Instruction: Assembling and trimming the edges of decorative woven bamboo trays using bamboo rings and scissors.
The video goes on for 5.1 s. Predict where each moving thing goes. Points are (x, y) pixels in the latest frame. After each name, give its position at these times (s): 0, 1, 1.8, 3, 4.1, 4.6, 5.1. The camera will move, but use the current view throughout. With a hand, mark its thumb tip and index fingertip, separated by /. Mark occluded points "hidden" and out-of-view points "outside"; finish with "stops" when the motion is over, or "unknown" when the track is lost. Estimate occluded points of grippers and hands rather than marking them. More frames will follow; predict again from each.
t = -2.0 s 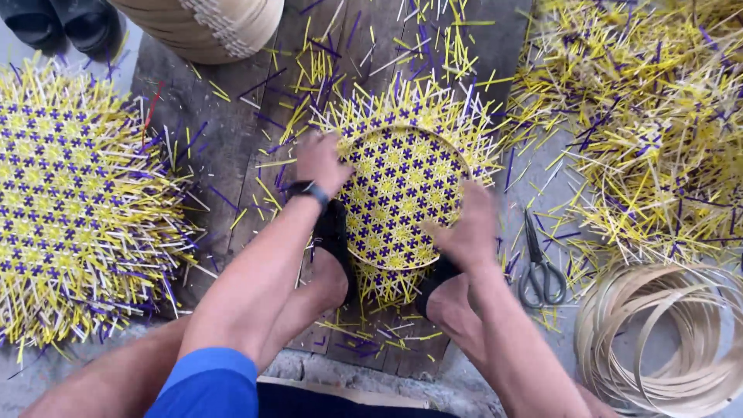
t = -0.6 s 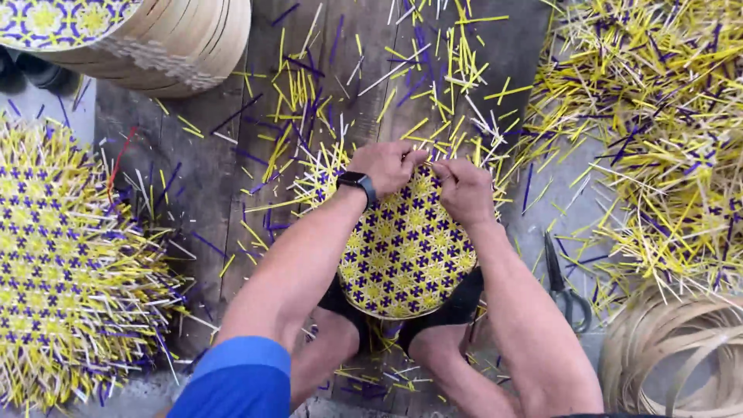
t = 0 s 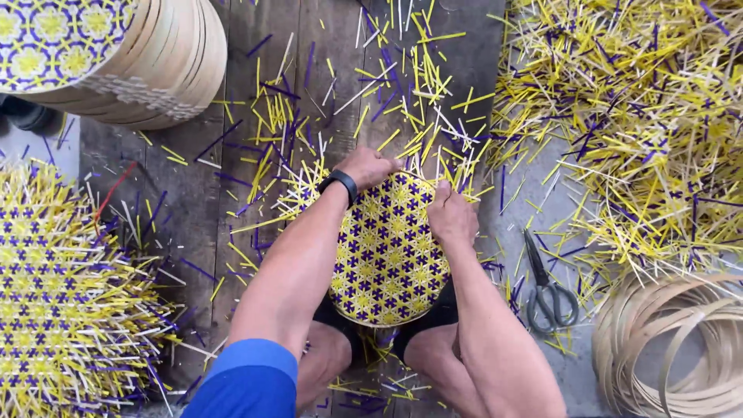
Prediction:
yellow and purple woven tray with bamboo rim: (391, 246) (385, 251) (390, 223) (455, 241) (429, 252) (421, 234) (423, 240)
round wooden mold with two handles: hidden hidden hidden (456, 204) (430, 250) (422, 232) (424, 238)
large metal scissors: (546, 288) (546, 288) (546, 288) hidden (530, 284) (518, 268) (504, 259)
left hand: (402, 163)/(383, 169) (317, 191)/(317, 205) (303, 195)/(299, 194) (291, 211)/(313, 194) (427, 295)/(463, 226) (458, 263)/(402, 208) (446, 281)/(426, 209)
right hand: (445, 181)/(445, 195) (383, 166)/(400, 162) (579, 242)/(592, 226) (607, 246)/(585, 221) (537, 317)/(549, 298) (507, 284)/(531, 270) (501, 268)/(523, 260)

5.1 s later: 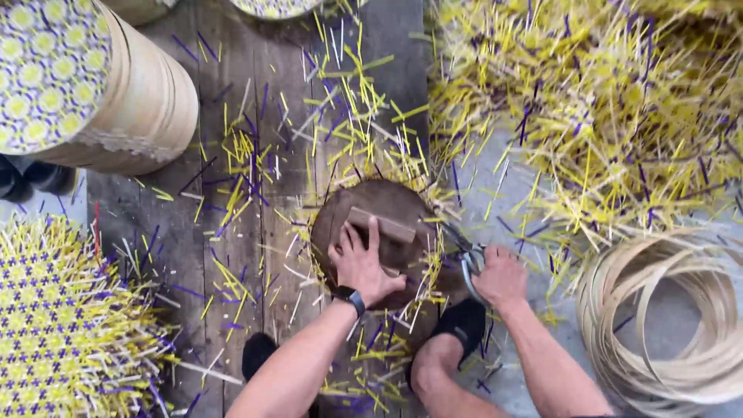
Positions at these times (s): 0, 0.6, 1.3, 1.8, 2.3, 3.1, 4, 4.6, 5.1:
large metal scissors: (468, 253) (452, 243) (469, 241) (467, 235) (460, 238) (469, 241) (469, 244) (471, 239) (465, 248)
left hand: (404, 281)/(370, 214) (396, 301)/(383, 225) (417, 280)/(373, 220) (409, 290)/(392, 223) (394, 303)/(404, 232) (372, 287)/(406, 250) (371, 279)/(391, 266) (414, 250)/(353, 214) (414, 272)/(366, 216)
right hand: (468, 263)/(490, 252) (468, 256)/(478, 235) (484, 253)/(494, 241) (479, 256)/(491, 238) (466, 249)/(483, 231) (481, 249)/(487, 242) (470, 241)/(484, 235) (472, 245)/(490, 231) (474, 243)/(483, 228)

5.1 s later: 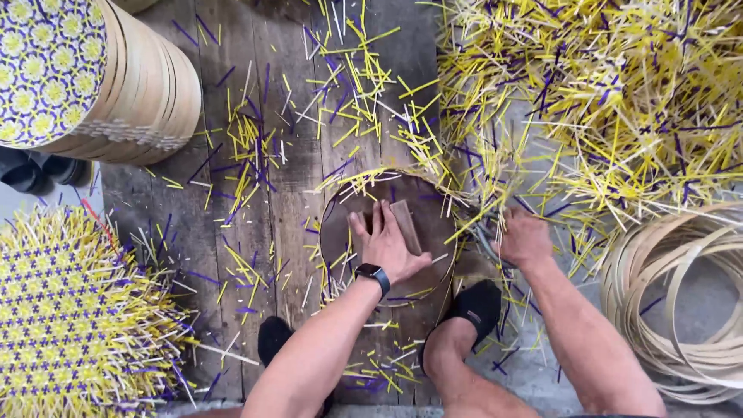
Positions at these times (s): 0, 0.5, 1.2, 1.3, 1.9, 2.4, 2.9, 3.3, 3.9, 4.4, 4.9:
yellow and purple woven tray with bamboo rim: (388, 238) (387, 240) (387, 242) (382, 243) (385, 227) (384, 238) (376, 244) (376, 244) (395, 262) (403, 253) (394, 259)
round wooden mold with two handles: (388, 238) (387, 240) (387, 242) (382, 243) (385, 227) (384, 238) (374, 244) (374, 244) (394, 263) (400, 254) (393, 260)
large metal scissors: (485, 236) (488, 238) (470, 242) (471, 238) (476, 217) (507, 215) (550, 287) (579, 183) (521, 237) stops
clump of trimmed bamboo strips: hidden hidden hidden hidden (301, 271) (301, 271) (293, 275) (406, 86) hidden hidden hidden
left hand: (431, 260)/(381, 203) (419, 277)/(396, 205) (402, 292)/(406, 218) (393, 291)/(408, 222) (380, 278)/(418, 234) (384, 275)/(413, 246) (288, 296)/(285, 266) (379, 117)/(353, 57) (425, 201)/(417, 192) (431, 186)/(423, 171) (342, 222)/(338, 221)
right hand: (495, 230)/(505, 215) (495, 233)/(507, 213) (477, 229)/(478, 215) (479, 238)/(481, 221) (529, 213)/(512, 213) (507, 217)/(512, 208) (529, 300)/(546, 297) (555, 185)/(575, 195) (459, 262)/(465, 254) (470, 249)/(469, 251) (455, 267)/(460, 276)

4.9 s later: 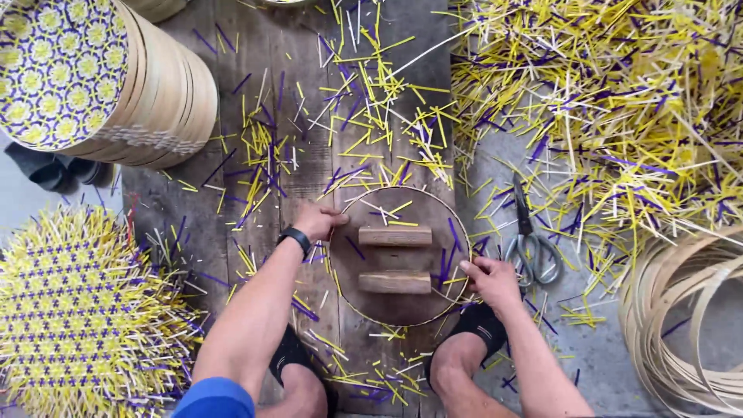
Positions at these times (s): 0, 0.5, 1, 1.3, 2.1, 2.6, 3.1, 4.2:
yellow and purple woven tray with bamboo rim: (398, 255) (401, 243) (401, 246) (400, 233) (419, 209) (414, 196) (320, 173) (402, 236)
round wooden mold with two handles: (397, 257) (399, 242) (400, 244) (400, 233) (422, 236) (437, 229) (431, 228) (424, 322)
left hand: (346, 218)/(343, 217) (351, 273)/(353, 288) (359, 281)/(367, 283) (392, 295)/(389, 290) (372, 262)/(368, 227) (372, 216)/(369, 188) (228, 140)/(239, 153) (324, 171)/(320, 173)
right hand: (460, 265)/(465, 274) (465, 260)/(465, 259) (468, 266)/(463, 260) (454, 273)/(451, 277) (417, 236)/(422, 221) (462, 252)/(460, 242) (459, 256)/(445, 247) (472, 263)/(473, 259)

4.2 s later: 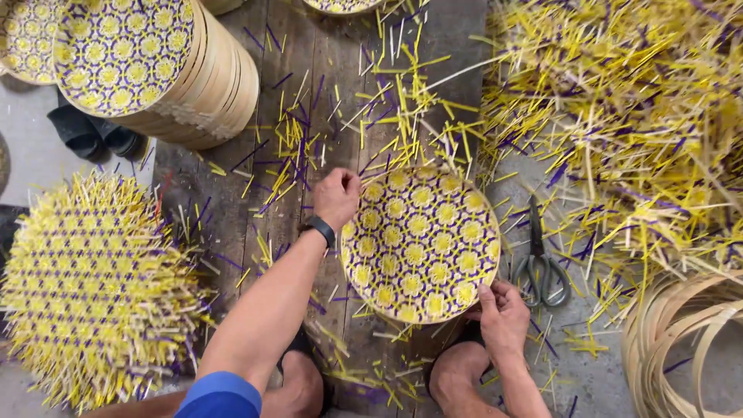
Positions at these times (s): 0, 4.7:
yellow and purple woven tray with bamboo rim: (420, 244) (117, 20)
round wooden mold with two handles: (427, 333) (437, 194)
yellow and purple woven mat with frayed edges: (91, 284) outside
left hand: (354, 174)/(351, 175) outside
right hand: (483, 282)/(483, 279) (484, 252)/(475, 253)

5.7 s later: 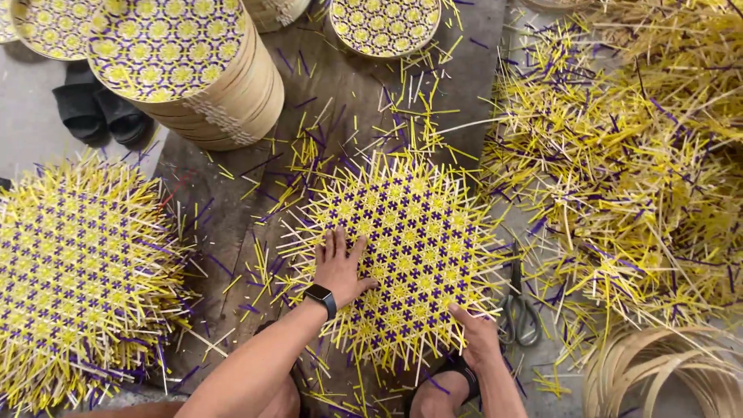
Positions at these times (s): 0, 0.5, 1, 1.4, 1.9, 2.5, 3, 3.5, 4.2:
yellow and purple woven mat with frayed edges: (398, 255) (402, 251) (406, 238) (418, 238) stops
thin bamboo ring: hidden hidden outside (742, 357) (520, 267) (481, 215) (452, 267) (449, 227) (404, 247)
left hand: (376, 284)/(362, 235) (378, 333)/(410, 265) (387, 321)/(424, 258) (528, 269)/(535, 222) (440, 178)/(440, 199) (368, 178)/(374, 202) (386, 190)/(371, 211) (353, 184)/(355, 211) (341, 223)/(338, 215)
right hand: (453, 309)/(457, 295) (467, 310)/(470, 300) outside outside (664, 214)/(620, 225) (615, 240)/(570, 241) (575, 237)/(570, 269) (578, 242)/(535, 256) (469, 263)/(476, 243)

